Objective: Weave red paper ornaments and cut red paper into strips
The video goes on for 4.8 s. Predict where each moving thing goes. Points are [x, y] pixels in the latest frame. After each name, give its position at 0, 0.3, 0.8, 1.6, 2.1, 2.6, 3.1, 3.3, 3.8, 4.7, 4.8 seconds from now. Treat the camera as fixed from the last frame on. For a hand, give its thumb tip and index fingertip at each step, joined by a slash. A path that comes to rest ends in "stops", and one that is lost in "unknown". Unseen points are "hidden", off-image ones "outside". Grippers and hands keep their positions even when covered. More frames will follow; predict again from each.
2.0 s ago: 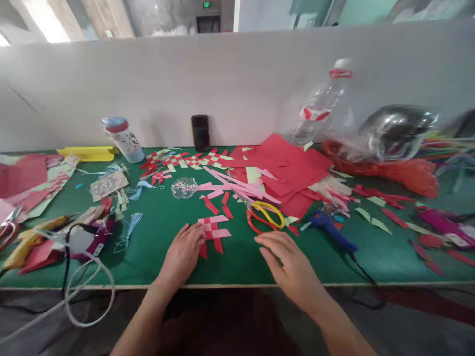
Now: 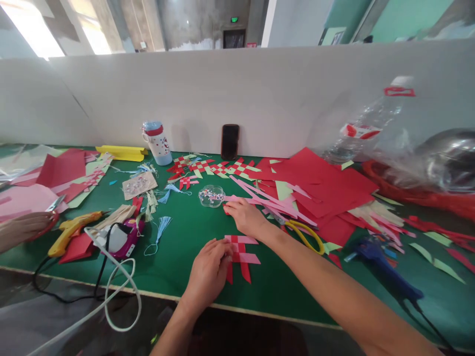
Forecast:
short red paper offcut: [260, 232] [262, 235] [266, 239] hidden hidden [280, 256] stops
long red paper offcut: [227, 212] [247, 216] [256, 210] hidden hidden [267, 223] [392, 207] hidden hidden hidden hidden
pink paper offcut: [231, 200] [237, 205] [248, 216] [249, 218] [249, 217] [310, 211] [381, 204] hidden hidden hidden hidden
pale green paper scrap: [332, 247] [332, 247] [332, 247] [332, 247] [332, 247] [332, 247] [332, 247] [332, 247] [332, 248] [326, 257] [326, 258]
right hand: [234, 214]/[223, 212] [255, 215]/[242, 210] [265, 226]/[248, 220] [257, 221]/[251, 219] [255, 221]/[252, 219] [268, 212]/[266, 216] [370, 201]/[370, 202] [372, 208]/[373, 205] [335, 246]/[334, 245] [330, 254]/[330, 259] [332, 255]/[332, 262]

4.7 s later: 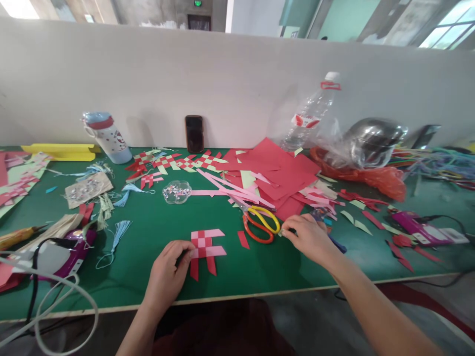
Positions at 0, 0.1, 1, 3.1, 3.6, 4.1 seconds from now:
blue hot glue gun: [327, 231] [327, 231] hidden [375, 222] [374, 239] hidden
short red paper offcut: [243, 239] [243, 239] [284, 213] hidden hidden hidden
left hand: [190, 250]/[194, 251] [190, 250]/[194, 251] [190, 250]/[194, 252] [219, 262]/[221, 263] [291, 235]/[290, 241] [309, 215]/[311, 218]
right hand: [285, 230]/[285, 234] [286, 230]/[286, 236] [286, 206]/[283, 207] [357, 225]/[363, 234] [363, 244]/[352, 246] unknown

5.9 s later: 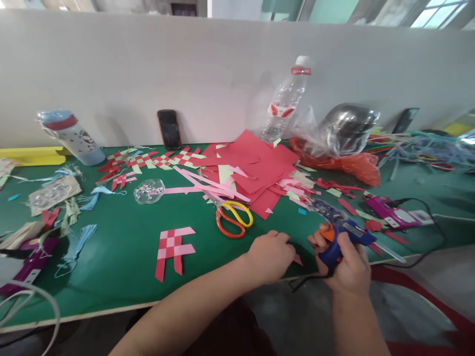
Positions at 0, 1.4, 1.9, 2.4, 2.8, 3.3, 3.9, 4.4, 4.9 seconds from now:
blue hot glue gun: [341, 226] [341, 226] [337, 226] [315, 238] [263, 258] [244, 265] [246, 268] stops
small googly eye: hidden hidden hidden hidden [209, 239] [193, 249] stops
left hand: [288, 259]/[289, 259] [251, 204]/[250, 208] [247, 189]/[246, 188] [245, 219]/[245, 217] [210, 238]/[214, 234] [192, 250]/[199, 245] [192, 255]/[195, 249] [192, 257]/[191, 254] [193, 257]/[192, 254]
right hand: [339, 231]/[328, 229] [335, 230]/[329, 228] [331, 229]/[323, 226] [309, 247]/[295, 240] [262, 273]/[256, 249] [241, 277]/[238, 253] [241, 282]/[237, 258] [242, 281]/[240, 259] [242, 279]/[241, 258]

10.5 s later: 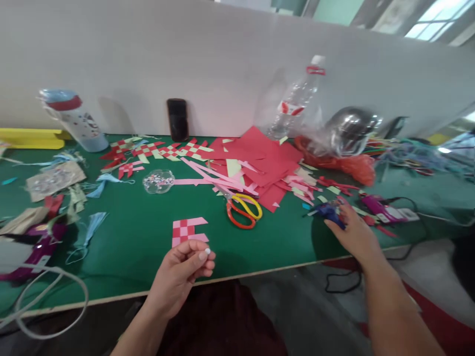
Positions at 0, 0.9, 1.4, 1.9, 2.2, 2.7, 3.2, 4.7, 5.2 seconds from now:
small googly eye: [208, 251] [212, 255] [214, 255] [209, 259] [207, 263] [208, 264] [205, 258] hidden hidden
left hand: [210, 252]/[205, 250] [215, 256]/[210, 253] [216, 254]/[211, 254] [208, 260]/[207, 259] [203, 264]/[205, 262] [205, 265]/[206, 265] [200, 269]/[203, 265] [182, 259]/[187, 242] [183, 258]/[185, 243]
right hand: [327, 218]/[338, 206] [340, 230]/[343, 225] [335, 228]/[339, 214] [221, 263]/[215, 249] [209, 264]/[204, 259] [209, 266]/[202, 263] [205, 256]/[201, 255] [176, 218]/[177, 220] [176, 219]/[178, 222]

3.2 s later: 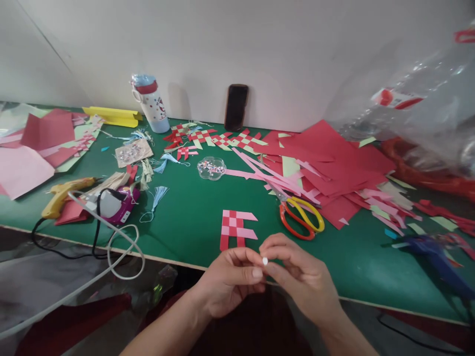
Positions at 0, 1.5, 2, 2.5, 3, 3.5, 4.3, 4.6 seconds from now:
small googly eye: [265, 261] hidden hidden hidden [227, 212] [227, 212] [227, 212] [232, 208]
left hand: [264, 272]/[261, 267] [232, 252]/[237, 236] [233, 251]/[234, 236] [233, 250]/[234, 237] [217, 223]/[227, 216] [211, 222]/[228, 211] [229, 216]/[228, 207] [230, 217]/[228, 212]
right hand: [267, 259]/[263, 256] [227, 209]/[226, 211] [226, 209]/[226, 213] [227, 208]/[227, 210] [261, 198]/[255, 196] [263, 199]/[254, 198] [264, 201]/[254, 200] [260, 204]/[251, 204]

